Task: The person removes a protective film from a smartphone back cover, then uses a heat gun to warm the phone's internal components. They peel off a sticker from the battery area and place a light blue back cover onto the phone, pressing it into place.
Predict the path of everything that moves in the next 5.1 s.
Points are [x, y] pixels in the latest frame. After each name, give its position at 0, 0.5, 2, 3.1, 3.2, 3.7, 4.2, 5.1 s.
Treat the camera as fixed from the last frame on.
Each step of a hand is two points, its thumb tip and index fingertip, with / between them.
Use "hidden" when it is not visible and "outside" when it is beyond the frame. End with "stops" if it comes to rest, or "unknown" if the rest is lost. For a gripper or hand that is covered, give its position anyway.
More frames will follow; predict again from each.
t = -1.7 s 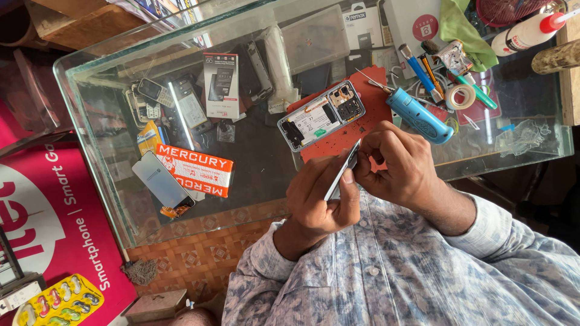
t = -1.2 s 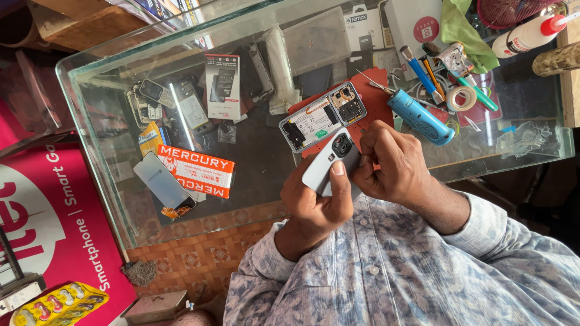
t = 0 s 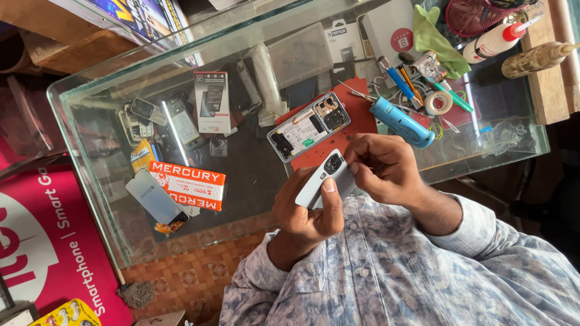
light blue phone back cover: [324, 181] [332, 188] [334, 185] [336, 182] [335, 185] [327, 182] [337, 178] [343, 187]
left hand: [330, 180]/[324, 171] [335, 184]/[332, 170] [335, 180]/[331, 163] [336, 173]/[336, 163] [335, 172]/[335, 164] [324, 163]/[328, 165] [340, 164]/[340, 162] [345, 175]/[347, 164]
right hand: [358, 165]/[355, 166] [362, 174]/[359, 172] [357, 170]/[361, 165] [366, 173]/[370, 170] [370, 171]/[371, 170] [365, 160]/[370, 171] [361, 170]/[365, 167] [369, 164]/[371, 162]

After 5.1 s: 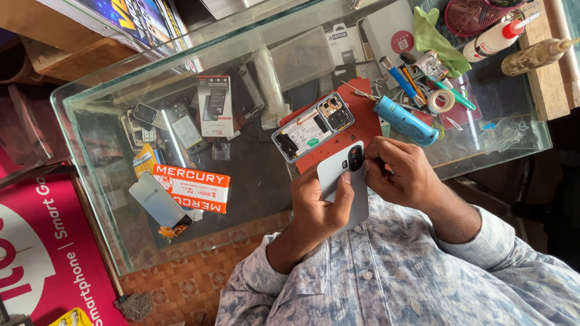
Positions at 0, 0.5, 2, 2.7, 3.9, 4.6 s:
light blue phone back cover: [344, 186] [349, 188] [353, 170] [346, 177] [355, 170] [345, 194]
right hand: [370, 162]/[372, 161] [377, 158]/[379, 164] [370, 162]/[374, 158] [370, 165]/[374, 162] [368, 162]/[376, 162] [383, 154]/[380, 159]

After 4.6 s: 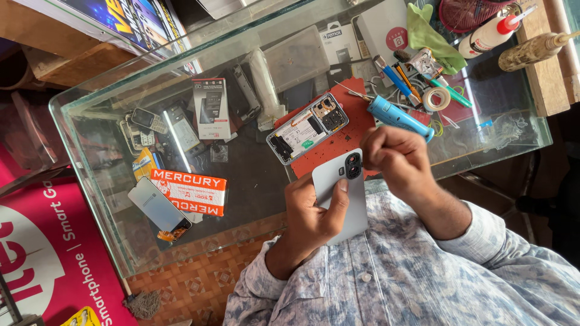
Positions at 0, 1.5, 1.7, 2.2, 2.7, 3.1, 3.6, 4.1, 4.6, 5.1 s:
light blue phone back cover: [342, 197] [340, 184] [345, 183] [348, 184] [349, 181] [347, 178] [349, 175] [346, 190] [345, 204] [339, 192]
left hand: [343, 181]/[345, 174] [345, 184]/[344, 172] [351, 186]/[350, 170] [353, 187]/[353, 172] [353, 186]/[354, 170] [351, 184]/[350, 170] [350, 184]/[351, 168] [349, 183]/[351, 176] [346, 180]/[353, 182] [345, 179]/[348, 175]
right hand: [380, 154]/[377, 159] [366, 165]/[367, 161] [370, 166]/[370, 159] [376, 165]/[372, 159] [375, 163]/[374, 159] [372, 163]/[376, 158] [372, 165]/[377, 161] [377, 165]/[379, 163] [386, 155]/[386, 166] [382, 164]/[378, 164]

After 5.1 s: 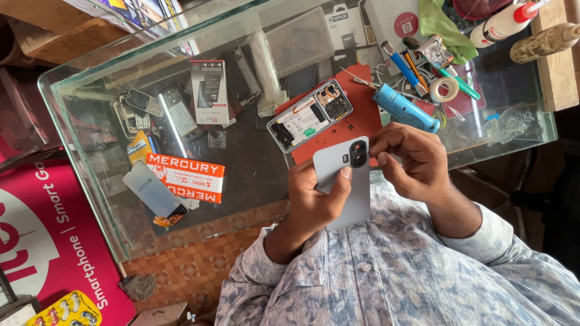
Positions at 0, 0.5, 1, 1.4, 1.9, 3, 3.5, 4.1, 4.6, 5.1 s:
light blue phone back cover: [344, 181] [356, 173] [356, 186] [317, 169] [318, 168] [344, 123] [346, 132] [346, 132] [341, 129] [348, 115]
opened phone body: [309, 116] [309, 116] [309, 116] [309, 116] [309, 116] [277, 124] [344, 214] [303, 159] [302, 169] [320, 168]
green cloth: [443, 30] [443, 30] [443, 30] [443, 30] [443, 30] [443, 30] [443, 30] [415, 26] [368, 130] [377, 111]
left hand: [347, 169]/[350, 166] [359, 179]/[358, 166] [360, 178]/[361, 171] [313, 151]/[317, 153] [302, 151]/[309, 146] [300, 139]/[264, 110] [360, 246]/[350, 203] [291, 160]/[268, 149] [303, 187]/[258, 154] [326, 189]/[279, 155]
right hand: [385, 155]/[380, 155] [381, 156]/[385, 153] [383, 152]/[384, 158] [414, 158]/[404, 164] [380, 157]/[375, 154] [354, 119]/[355, 102] [399, 85]/[403, 70] [424, 35]/[433, 33] [351, 156]/[371, 123] [369, 116]/[379, 104]

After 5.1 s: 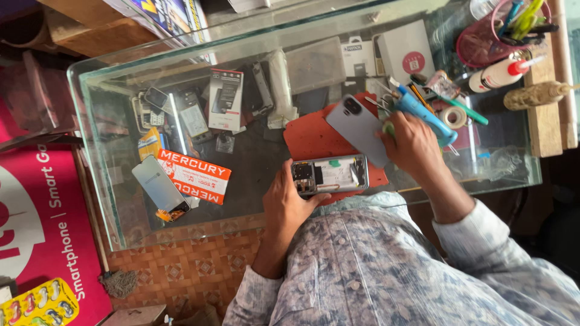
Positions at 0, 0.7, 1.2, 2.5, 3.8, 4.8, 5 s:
light blue phone back cover: [361, 129] [346, 84] stops
opened phone body: [329, 176] [349, 149] [349, 149] [354, 145] [353, 147] stops
green cloth: [389, 129] [374, 137] [351, 167] [363, 166] [364, 161] [453, 126] [458, 125]
left hand: [330, 198]/[289, 160] [347, 183]/[311, 138] [334, 158]/[334, 152] [332, 168]/[323, 148] [328, 168]/[312, 145] [338, 175]/[316, 144] [335, 175]/[315, 144]
right hand: [378, 134]/[389, 124] [378, 128]/[376, 115] [362, 164]/[362, 163] [344, 177]/[335, 158] [339, 182]/[329, 163] [450, 130]/[453, 118] [469, 96]/[481, 81]

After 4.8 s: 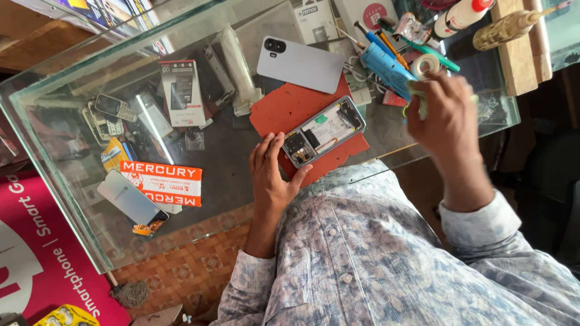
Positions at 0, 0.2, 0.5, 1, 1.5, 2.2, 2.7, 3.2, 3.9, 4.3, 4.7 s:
green cloth: [419, 95] [424, 93] [432, 91] [446, 86] stops
crumpled silver and yellow glue tube: [412, 29] [412, 29] [418, 32] [319, 178] [318, 181] [314, 175] [308, 149] [294, 139] [293, 144] [296, 150] [299, 155]
left hand: [310, 165]/[279, 137] [306, 165]/[279, 137] [293, 172]/[267, 150] [316, 185]/[315, 167] [308, 179]/[315, 175] [295, 181]/[295, 183] [252, 161]/[265, 181] [264, 160]/[271, 142] [267, 159]/[275, 144] [269, 158]/[278, 166] [268, 158]/[278, 165]
right hand: [417, 99]/[417, 87] [432, 58]/[442, 40] [433, 48]/[432, 28] [326, 188]/[315, 168] [320, 186]/[318, 174] [316, 182]/[304, 167] [314, 155]/[300, 142] [302, 140]/[294, 128] [304, 146]/[293, 137] [306, 152]/[295, 143] [309, 158]/[299, 149]

